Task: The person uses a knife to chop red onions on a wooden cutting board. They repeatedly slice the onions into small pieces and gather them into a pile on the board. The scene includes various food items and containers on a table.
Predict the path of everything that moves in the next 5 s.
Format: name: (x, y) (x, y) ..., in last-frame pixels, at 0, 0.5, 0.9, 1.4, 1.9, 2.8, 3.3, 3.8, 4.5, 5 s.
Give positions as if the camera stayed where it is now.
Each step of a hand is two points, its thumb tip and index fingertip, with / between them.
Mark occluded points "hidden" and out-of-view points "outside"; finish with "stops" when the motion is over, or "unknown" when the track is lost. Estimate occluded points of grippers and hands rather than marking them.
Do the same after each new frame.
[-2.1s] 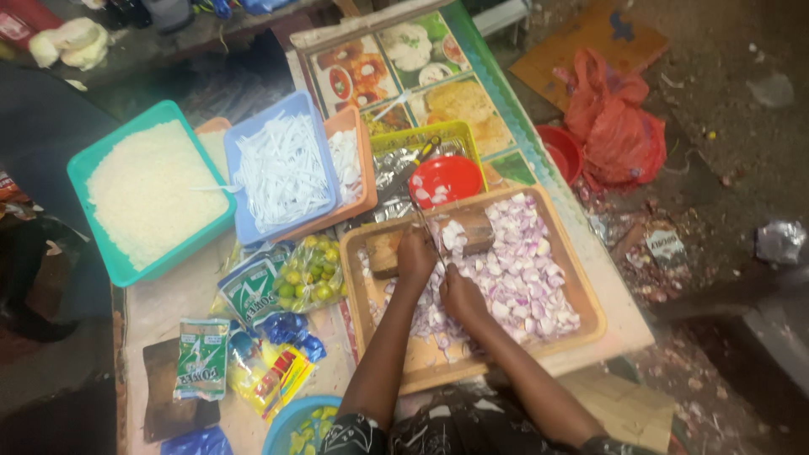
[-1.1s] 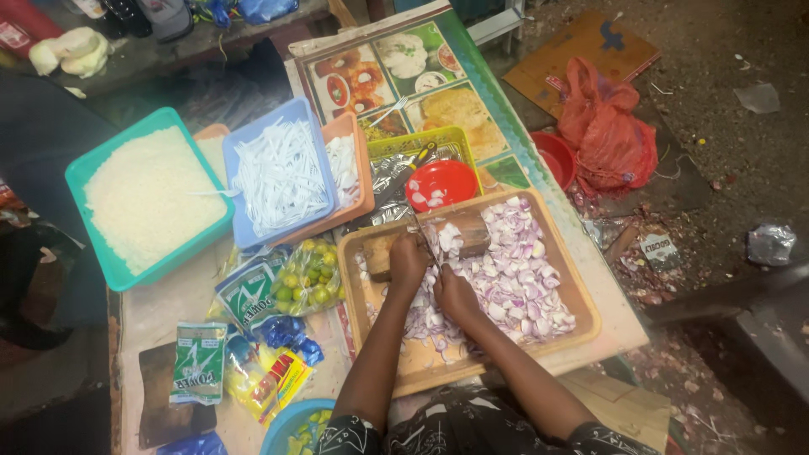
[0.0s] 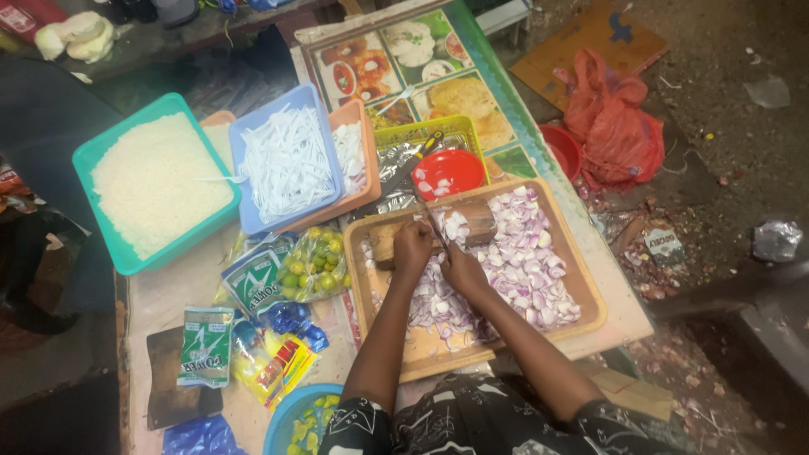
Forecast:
long kitchen knife: (444, 241) (438, 242) (448, 237) (480, 252) (436, 266) (481, 272) (483, 258) (514, 268) (475, 262) (471, 266)
peeled red onion piece: hidden hidden hidden hidden hidden hidden hidden (392, 244) (432, 220) (425, 223)
left hand: (428, 233)/(428, 231) (426, 234)/(425, 233) (425, 234)/(425, 232) (406, 318)/(402, 304) (397, 324)/(402, 319) (415, 282)/(416, 272) (389, 306)/(394, 294) (398, 246)/(391, 238) (429, 229)/(424, 211) (429, 230)/(420, 223)
right hand: (446, 258)/(450, 252) (444, 264)/(449, 256) (446, 258)/(448, 250) (476, 274)/(481, 270) (441, 292)/(443, 293) (482, 293)/(486, 286) (486, 280)/(491, 265) (516, 299)/(514, 282) (483, 286)/(483, 273) (479, 288)/(478, 271)

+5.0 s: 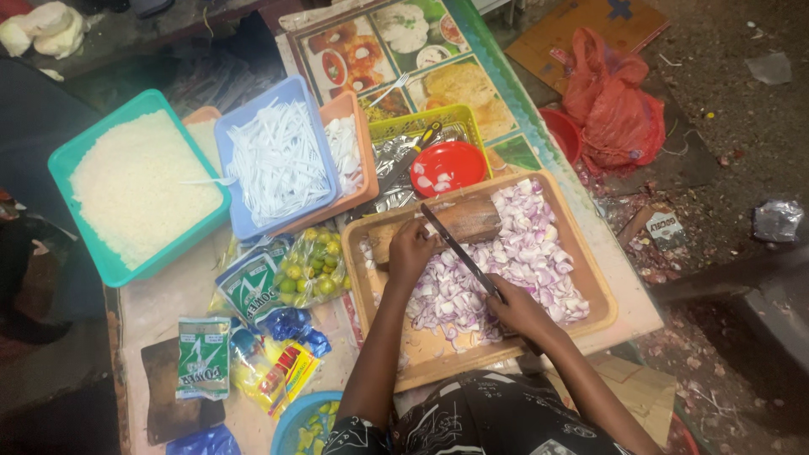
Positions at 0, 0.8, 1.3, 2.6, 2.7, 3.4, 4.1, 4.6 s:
long kitchen knife: (478, 273) (467, 266) (461, 257) (464, 251) (465, 254) (456, 248) (448, 243) (447, 243)
right hand: (487, 297)/(485, 278) (474, 288)/(480, 275) (459, 282)/(460, 278) (478, 285)/(477, 255) (477, 287)/(476, 256) (463, 280)/(465, 253) (454, 268)/(455, 241) (450, 268)/(455, 241)

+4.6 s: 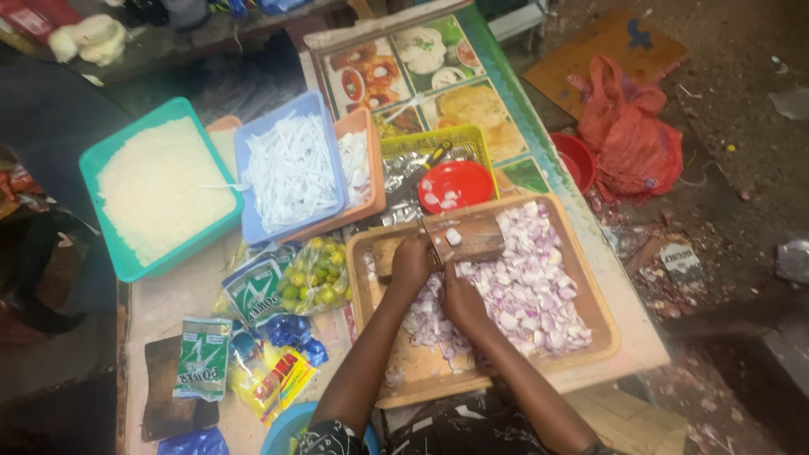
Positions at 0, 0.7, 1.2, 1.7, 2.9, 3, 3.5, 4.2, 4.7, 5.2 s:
long kitchen knife: (442, 262) (436, 261) (437, 267) (437, 266) (436, 268) (436, 265) (439, 261) (442, 259) (441, 263) (474, 267)
small red onion half: (453, 236) (453, 236) (453, 236) (453, 236) (453, 236) (453, 236) (453, 236) (453, 236) (453, 236) (436, 238)
right hand: (444, 287)/(451, 260) (441, 290)/(447, 266) (442, 293)/(448, 265) (439, 291)/(444, 271) (439, 285)/(445, 266) (439, 286)/(443, 269) (442, 282)/(447, 269) (441, 277)/(443, 269) (447, 282)/(451, 272) (469, 281)/(475, 269)

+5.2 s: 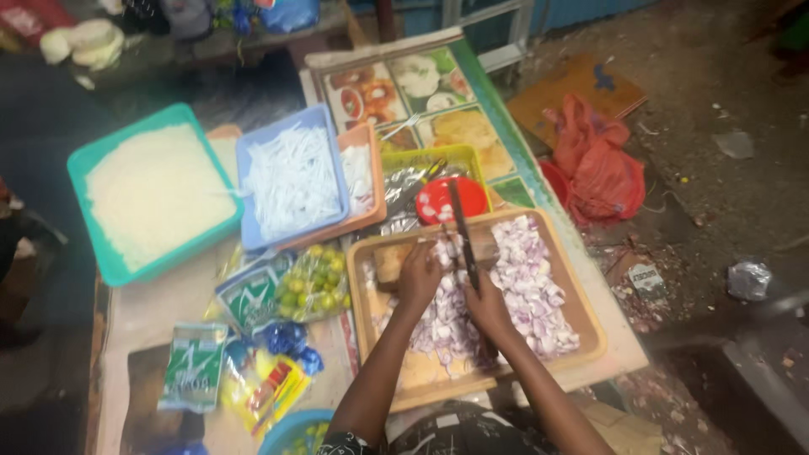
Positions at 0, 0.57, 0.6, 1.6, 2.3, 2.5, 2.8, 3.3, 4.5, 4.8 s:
long kitchen knife: (471, 265) (446, 303) (448, 303) (456, 279) (447, 266) (446, 264) (447, 259) (445, 264) stops
small red onion half: (435, 242) (416, 242) (413, 243) (435, 247) (433, 242) (433, 242) (434, 236) (434, 243) stops
left hand: (436, 250)/(432, 233) (425, 246)/(416, 228) (421, 246)/(412, 228) (432, 254)/(437, 246) (434, 252)/(437, 247) (434, 250)/(438, 246) (435, 250)/(438, 246) (435, 251)/(437, 246) (431, 253)/(432, 250) (430, 253)/(431, 250)
right hand: (468, 278)/(472, 268) (458, 320)/(460, 312) (456, 322)/(459, 314) (460, 303)/(466, 292) (452, 288)/(455, 276) (452, 284)/(455, 266) (451, 282)/(455, 262) (450, 285)/(453, 269) (445, 284)/(449, 264) (443, 282)/(448, 261)

